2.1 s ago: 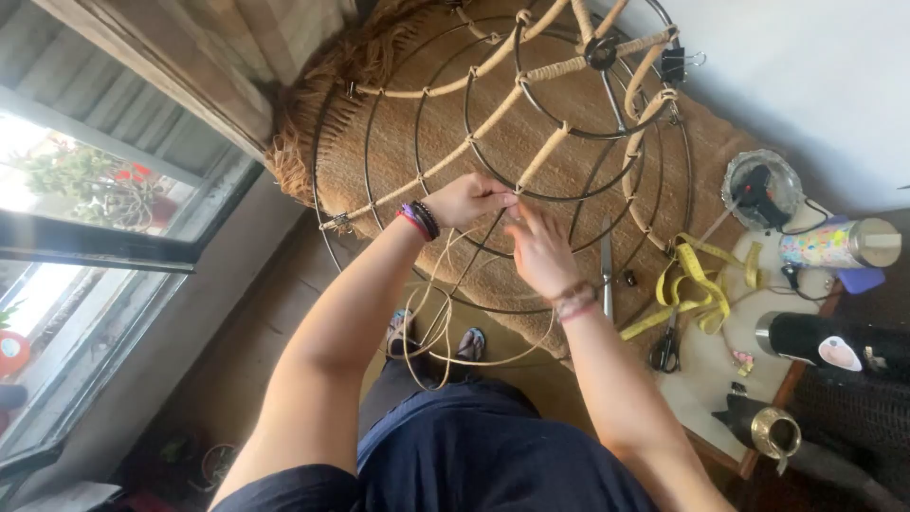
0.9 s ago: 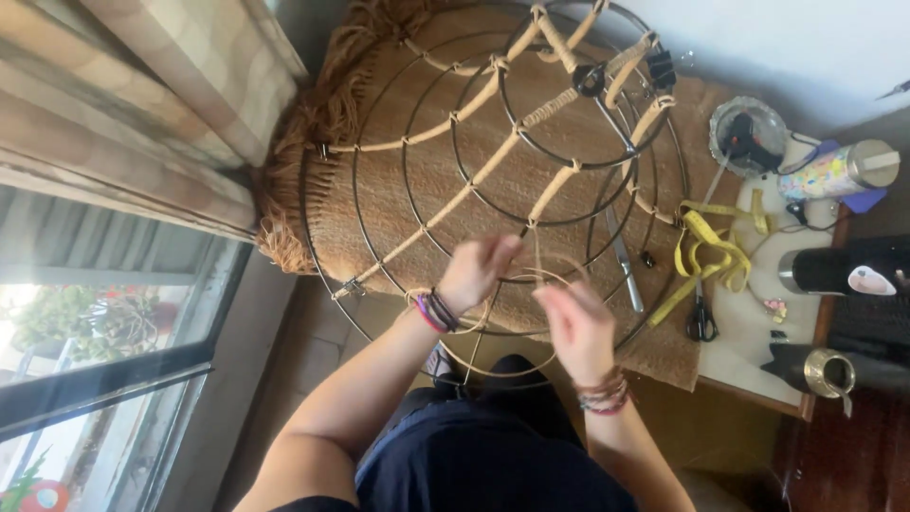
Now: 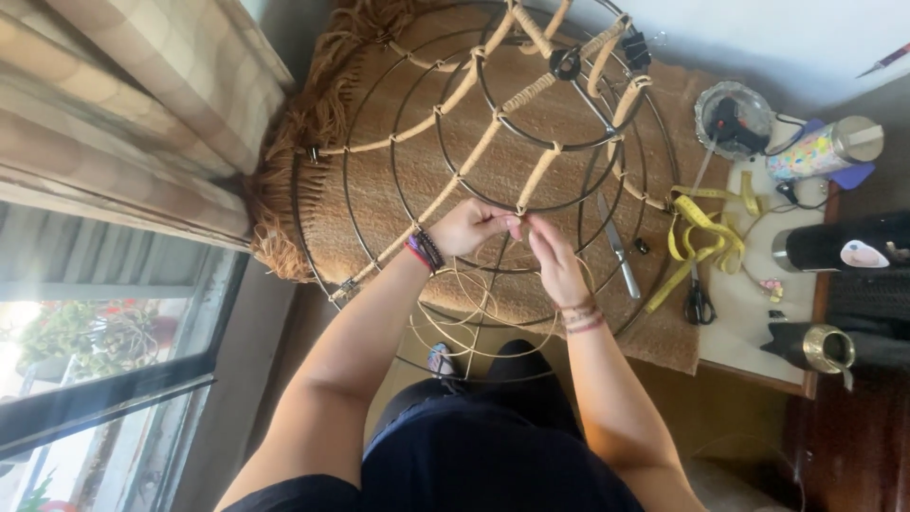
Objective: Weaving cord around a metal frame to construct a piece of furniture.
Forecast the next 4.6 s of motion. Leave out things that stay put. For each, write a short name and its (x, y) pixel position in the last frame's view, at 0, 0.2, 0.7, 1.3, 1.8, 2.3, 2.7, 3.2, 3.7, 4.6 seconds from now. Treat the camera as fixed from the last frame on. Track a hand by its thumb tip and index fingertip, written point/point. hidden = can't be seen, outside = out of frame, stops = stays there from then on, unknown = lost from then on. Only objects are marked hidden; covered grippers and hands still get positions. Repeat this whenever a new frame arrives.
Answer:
tan weaving cord: (483, 292) (474, 297) (473, 303) (489, 311) (498, 302) (515, 292) (502, 300) (500, 290) (510, 288) (509, 318)
left hand: (516, 226)/(518, 240) (514, 225)/(515, 238) (514, 225)/(523, 227) (510, 233)/(509, 242) (503, 233)/(505, 227) (496, 239)/(493, 248) (485, 216)/(484, 215) (528, 207)/(515, 215) (525, 210)/(519, 210) (489, 259)/(507, 251)
right hand: (529, 233)/(520, 214) (520, 231)/(513, 230) (543, 213)/(533, 224) (519, 259)/(518, 272) (543, 232)/(544, 235) (612, 274)/(595, 267) (547, 238)/(535, 221) (536, 215)/(531, 214) (541, 230)/(542, 232) (550, 329)/(555, 322)

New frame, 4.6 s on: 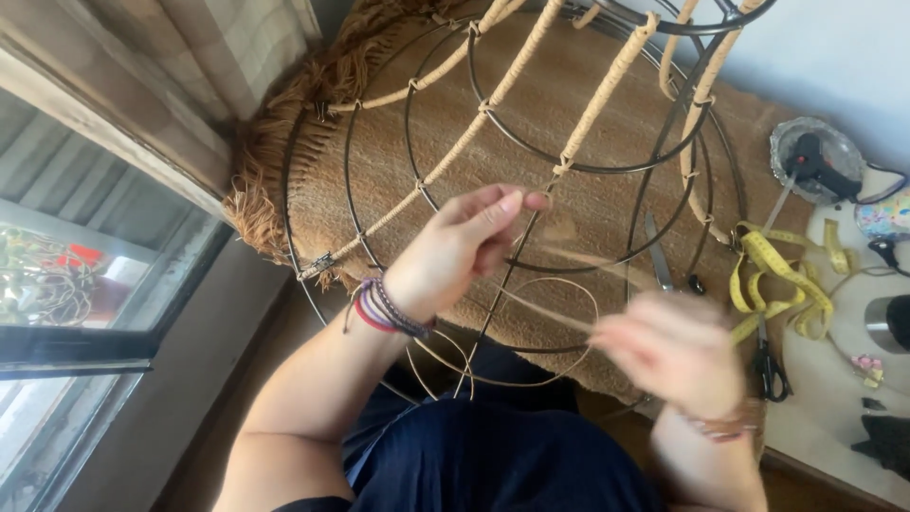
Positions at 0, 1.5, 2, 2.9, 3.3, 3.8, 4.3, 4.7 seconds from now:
tan weaving cord: (529, 306) (507, 293) (521, 282) (519, 270) (526, 286) (517, 271) (506, 271) (513, 267)
left hand: (514, 198)/(540, 202) (563, 210)/(559, 192) (535, 201)/(532, 190) (517, 199)/(521, 211) (521, 217)/(523, 216) (508, 215)/(513, 202) (550, 188)/(531, 205) (512, 192)/(534, 208)
right hand: (590, 334)/(597, 328) (597, 197)/(573, 217) (586, 233)/(571, 238) (607, 236)/(589, 251) (580, 332)/(586, 335) (564, 191)/(535, 169) (557, 192)/(543, 184) (535, 302)/(525, 299)

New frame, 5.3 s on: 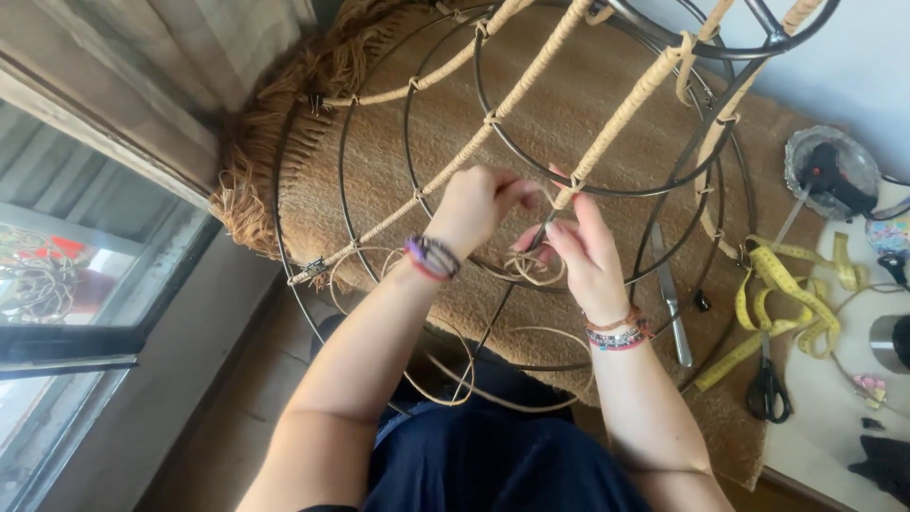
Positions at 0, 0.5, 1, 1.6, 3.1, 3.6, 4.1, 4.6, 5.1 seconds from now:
tan weaving cord: (491, 292) (462, 302) (525, 276) (524, 293) (498, 314) (509, 296) (507, 283) (532, 238) (564, 285)
left hand: (538, 186)/(535, 204) (545, 226)/(555, 242) (559, 214)/(557, 216) (546, 206)/(538, 206) (465, 286)/(434, 229) (486, 214)/(479, 215) (552, 213)/(565, 202) (457, 191)/(485, 176) (555, 359)/(576, 321)
right hand: (551, 222)/(556, 175) (573, 294)/(555, 292) (548, 327)/(557, 272) (702, 313)/(713, 291) (551, 272)/(538, 263) (525, 282)/(516, 258) (536, 216)/(539, 203) (632, 270)/(622, 275) (550, 431)/(557, 387)

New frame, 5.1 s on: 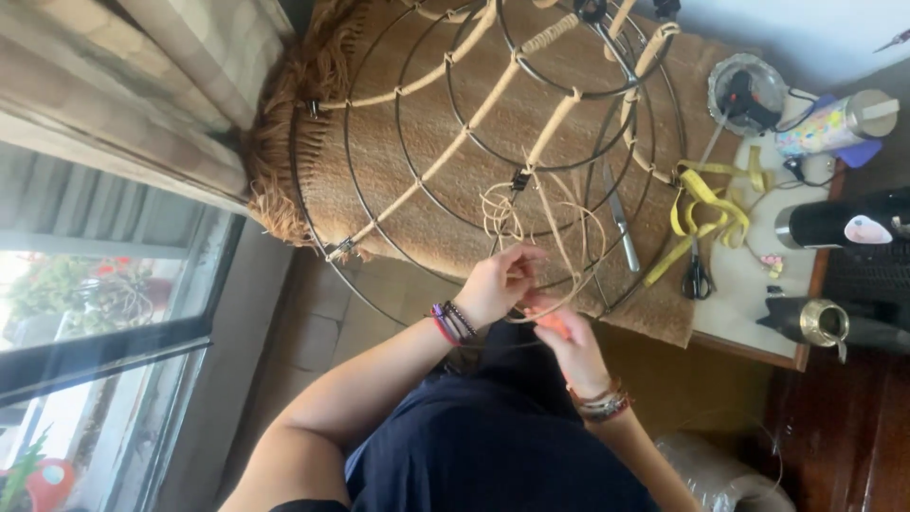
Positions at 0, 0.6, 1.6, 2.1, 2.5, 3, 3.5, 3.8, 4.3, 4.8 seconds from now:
tan weaving cord: (533, 235) (495, 291) (373, 351) (345, 303) (301, 331) (351, 281) (380, 295) (482, 248) (495, 213) (488, 211)
left hand: (534, 283)/(544, 257) (449, 358)/(470, 341) (265, 400)/(300, 410) (271, 385)/(257, 372) (337, 312)/(341, 296) (284, 319)/(261, 313) (369, 306)/(375, 307) (433, 272)/(434, 273) (479, 182)/(476, 193) (507, 277)/(508, 256)
right hand: (536, 327)/(538, 300) (512, 369)/(499, 349) (404, 341)/(403, 290) (420, 275)/(424, 279) (400, 297)/(410, 316) (437, 261)/(436, 292) (420, 336)/(408, 296) (523, 296)/(510, 290) (528, 204)/(525, 200) (514, 282)/(527, 282)

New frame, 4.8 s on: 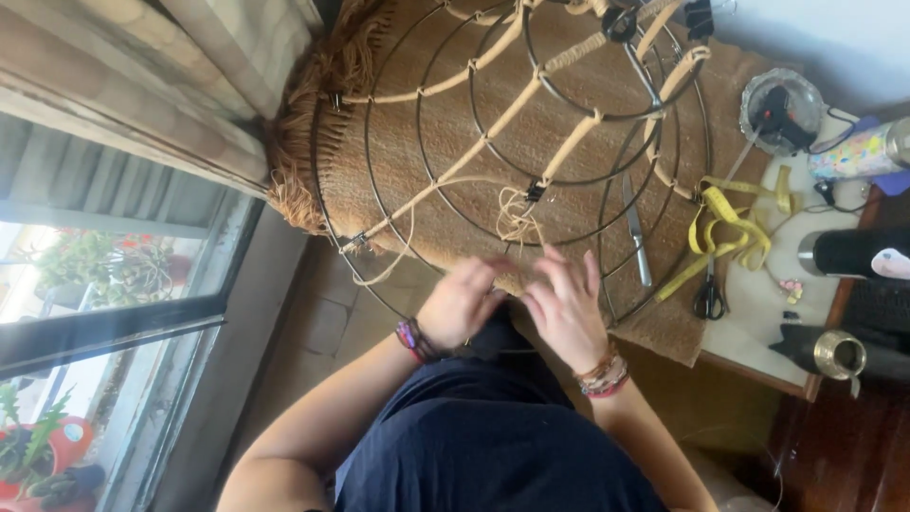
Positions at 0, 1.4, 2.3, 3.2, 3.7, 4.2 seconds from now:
tan weaving cord: (498, 220) (470, 264) (485, 258) (512, 238) (506, 252) (493, 256)
left hand: (510, 289)/(513, 268) (427, 318)/(430, 315) (491, 267)/(493, 263) (517, 259)/(516, 264) (492, 236)/(496, 239) (517, 257)/(518, 256)
right hand: (518, 293)/(531, 293) (522, 314)/(507, 304) (542, 289)/(530, 270) (537, 232)/(536, 228) (554, 217)/(554, 200) (528, 266)/(526, 268)

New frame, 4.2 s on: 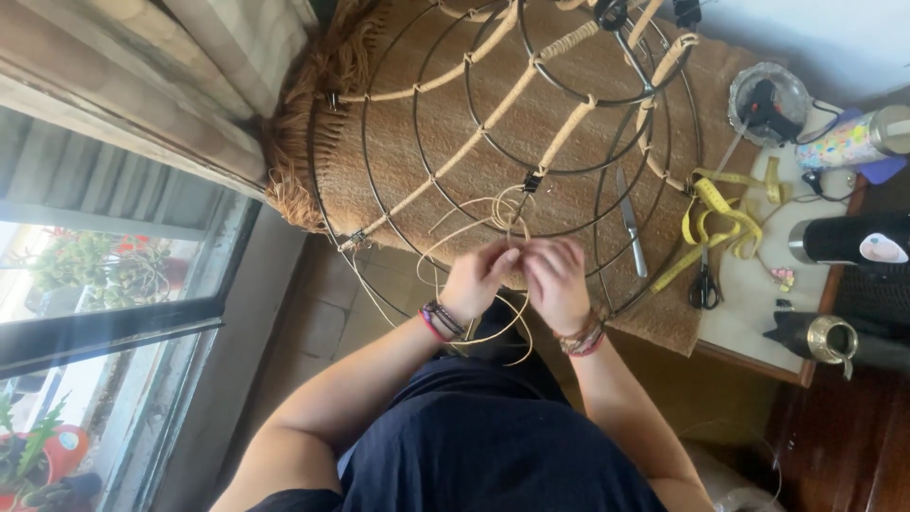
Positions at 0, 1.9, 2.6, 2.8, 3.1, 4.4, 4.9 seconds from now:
tan weaving cord: (491, 249) (491, 233) (485, 241) (478, 235) (470, 228) (489, 238) (496, 237)
left hand: (514, 249)/(515, 249) (498, 282)/(517, 297) (446, 332)/(448, 329) (502, 272)/(509, 287) (472, 292)/(467, 285) (501, 293)/(516, 306) (457, 327)/(448, 336)
right hand: (525, 258)/(523, 260) (498, 336)/(498, 350) (540, 281)/(530, 307) (469, 341)/(461, 347) (533, 226)/(540, 211) (487, 335)/(477, 334) (541, 285)/(514, 296)

